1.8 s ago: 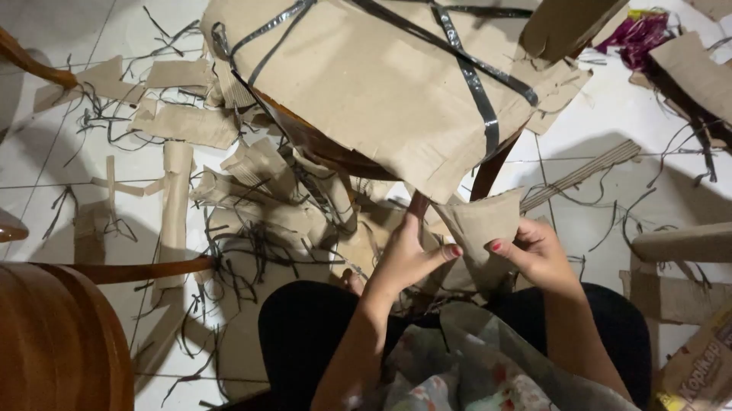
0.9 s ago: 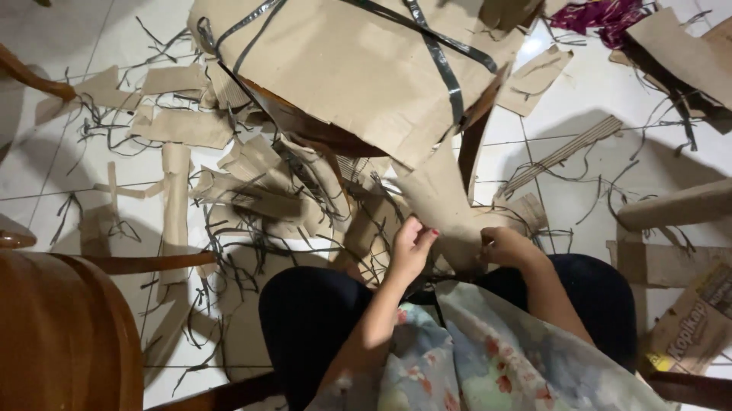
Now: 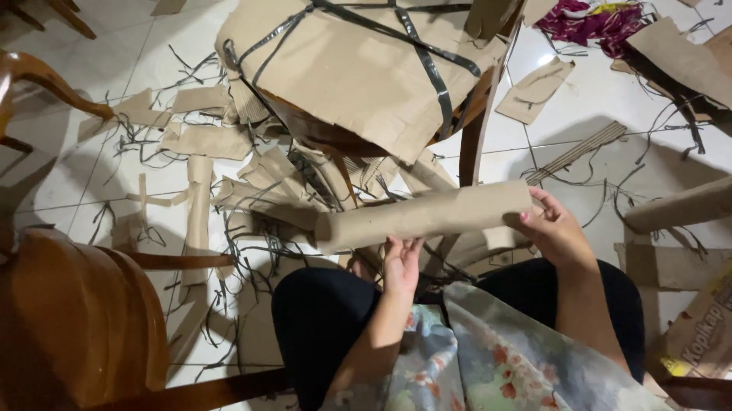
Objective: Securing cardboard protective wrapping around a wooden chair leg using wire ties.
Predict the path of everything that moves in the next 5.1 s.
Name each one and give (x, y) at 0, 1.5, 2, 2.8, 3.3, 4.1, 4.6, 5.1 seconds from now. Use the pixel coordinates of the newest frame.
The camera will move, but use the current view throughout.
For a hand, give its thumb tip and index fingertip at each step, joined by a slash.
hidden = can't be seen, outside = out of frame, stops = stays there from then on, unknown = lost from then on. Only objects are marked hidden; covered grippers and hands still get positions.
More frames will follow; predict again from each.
brown cardboard wrapping piece: (426, 216) (482, 216) (473, 219) (474, 210) (470, 213) (489, 145) (480, 154) (487, 158)
left hand: (389, 232)/(392, 231) (474, 204)/(459, 171) (472, 238)/(466, 190) (460, 227)/(456, 202) (457, 214)/(459, 202) (469, 148)/(476, 137) (447, 174)/(446, 190) (456, 173)/(461, 171)
right hand: (519, 213)/(526, 191) (506, 213)/(522, 184) (487, 251)/(487, 201) (495, 235)/(480, 212) (493, 224)/(482, 210) (500, 131)/(519, 108) (487, 123)/(519, 99) (508, 143)/(523, 118)

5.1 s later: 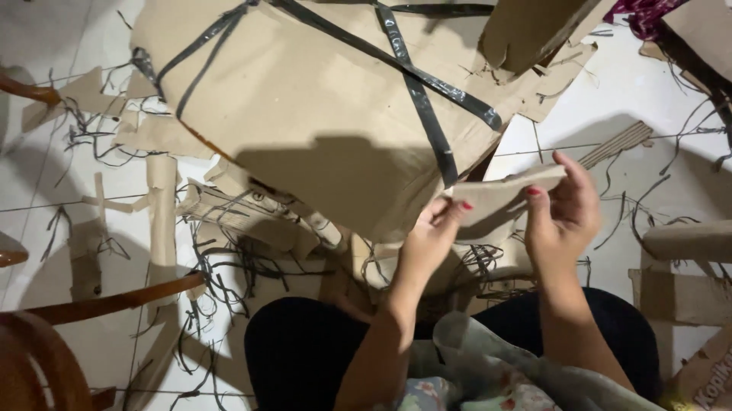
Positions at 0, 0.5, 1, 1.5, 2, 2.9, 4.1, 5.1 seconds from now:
brown cardboard wrapping piece: (501, 196) (502, 250) (518, 255) (505, 272) (500, 280) (500, 272) (486, 178) (474, 185)
left hand: (460, 210)/(466, 202) (483, 252)/(458, 228) (494, 286)/(502, 245) (483, 271)/(507, 247) (471, 269)/(492, 253) (484, 244)/(481, 234) (470, 169)/(457, 182) (467, 165)/(455, 161)
right hand: (531, 183)/(556, 153) (531, 237)/(539, 216) (536, 284)/(532, 238) (531, 269)/(526, 253) (521, 268)/(520, 243) (536, 242)/(531, 231) (504, 155)/(523, 125) (443, 215)/(468, 187)

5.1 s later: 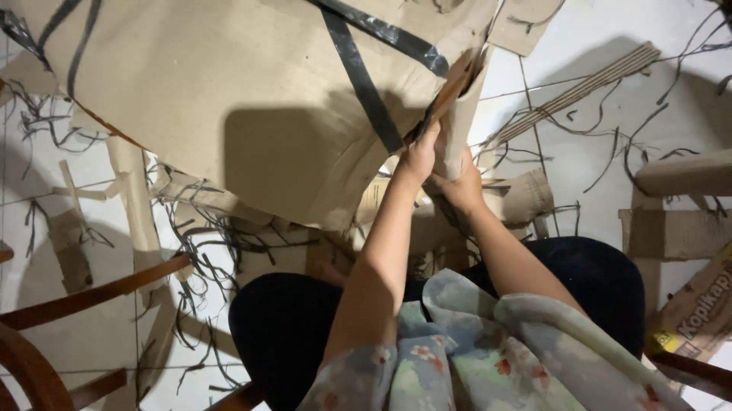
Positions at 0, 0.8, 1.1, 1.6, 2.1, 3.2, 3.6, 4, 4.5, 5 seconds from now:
brown cardboard wrapping piece: (456, 139) (424, 163) (411, 181) (412, 180) (411, 174) (415, 172) (412, 176) (415, 173) (413, 173) (410, 180)
black plastic tie: hidden hidden hidden hidden (494, 202) (490, 179) (468, 172) (464, 156) (478, 149) (462, 144)
wooden chair wrapped in cardboard: (274, 80) (254, 78) (245, 98) (233, 95) stops
left hand: (445, 118)/(435, 115) (389, 149)/(394, 134) (368, 163)/(372, 149) (372, 153)/(375, 139) (368, 150)/(375, 134) (387, 149)/(385, 132) (380, 147)/(373, 128) (381, 155)/(379, 139) (369, 172)/(371, 157) (375, 164)/(381, 151)
right hand: (425, 174)/(452, 142) (402, 212)/(420, 191) (414, 229)/(422, 199) (441, 286)/(441, 286) (501, 188)/(508, 190) (493, 171)/(475, 160) (470, 171)/(469, 170) (469, 158)/(468, 146) (462, 147)/(459, 145) (450, 149)/(446, 142)

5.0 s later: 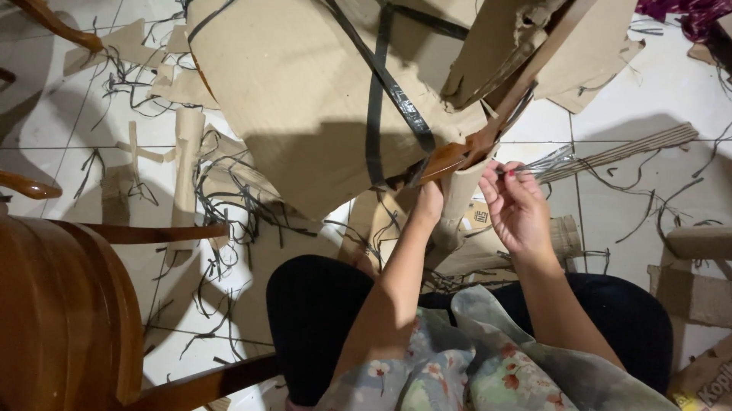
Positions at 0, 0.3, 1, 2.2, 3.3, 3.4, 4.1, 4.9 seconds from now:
brown cardboard wrapping piece: (456, 200) (462, 193) (460, 212) (475, 183) stops
black plastic tie: (524, 170) (510, 187) (445, 210) (510, 168) (472, 187) (475, 192) (471, 196) (457, 204)
left hand: (427, 179)/(434, 169) (432, 178)/(439, 167) (441, 205)/(453, 195) (485, 185)/(481, 177) (477, 193)/(476, 194) (475, 190)/(472, 191) (480, 229)/(464, 175) (447, 216)/(450, 225)
right hand: (511, 173)/(509, 166) (464, 199)/(498, 178) (452, 184)/(484, 165) (581, 155)/(579, 145) (484, 195)/(488, 189) (488, 196)/(483, 195) (481, 192)/(473, 194) (471, 205)/(469, 202)

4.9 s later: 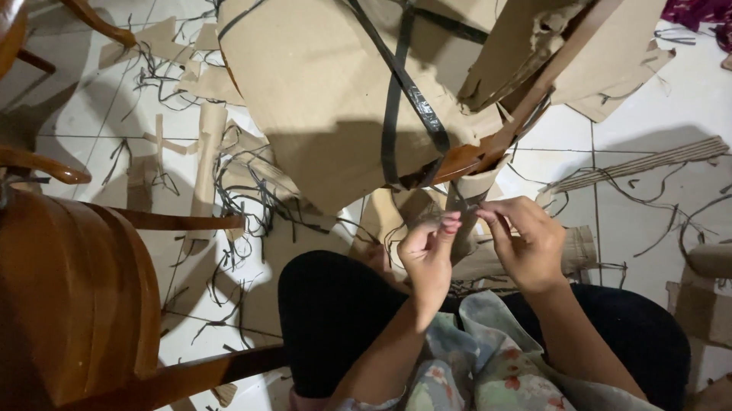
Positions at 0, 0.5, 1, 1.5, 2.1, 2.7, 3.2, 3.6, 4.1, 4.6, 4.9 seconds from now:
black plastic tie: (467, 209) (461, 205) (480, 191) (492, 186) (505, 178) (488, 183) (479, 180) (475, 182) (472, 188) (481, 191) (505, 186)
left hand: (456, 220)/(459, 229) (446, 186)/(434, 183) (448, 180)/(432, 174) (466, 187)/(471, 193) (468, 194)/(471, 196) (464, 190)/(444, 201) (470, 200)/(453, 201) (462, 200)/(439, 201) (460, 203)/(432, 179) (456, 204)/(421, 199) (440, 224)/(440, 220)
right hand: (481, 210)/(479, 207) (471, 227)/(467, 233) (491, 196)/(491, 199) (497, 197)/(498, 205) (479, 209)/(471, 204) (487, 202)/(478, 200) (485, 197)/(474, 195) (482, 197)/(474, 194) (483, 199)/(472, 202) (508, 186)/(508, 190) (541, 209)/(548, 198)

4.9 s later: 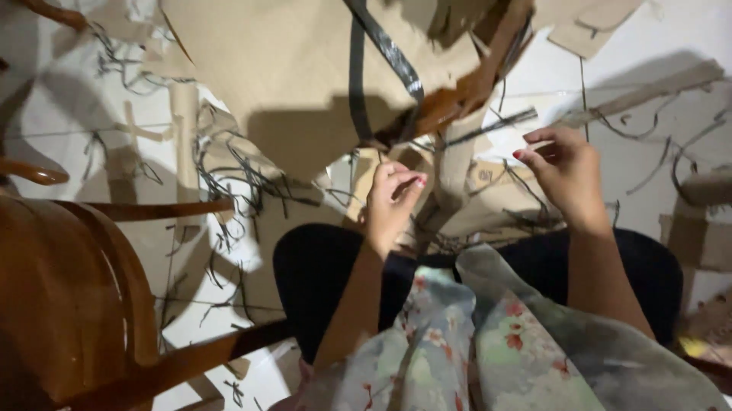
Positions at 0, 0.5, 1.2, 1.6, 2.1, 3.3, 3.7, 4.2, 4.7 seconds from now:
black plastic tie: hidden hidden (503, 191) (486, 193) (457, 208) (470, 158) (466, 165) (461, 188) (448, 196)
left hand: (421, 184)/(422, 180) (414, 204)/(418, 190) (457, 244)/(460, 238) (467, 208)/(477, 204) (442, 198)/(448, 210) (407, 140)/(416, 134) (391, 161)/(403, 156) (437, 195)/(450, 184) (446, 218)/(460, 206)
right hand: (521, 155)/(528, 143) (446, 242)/(445, 236) (512, 192)/(519, 187) (506, 169)/(506, 172) (482, 213)/(488, 216) (481, 156)/(482, 168) (481, 167)/(485, 175) (468, 213)/(467, 212) (448, 216)/(446, 209)

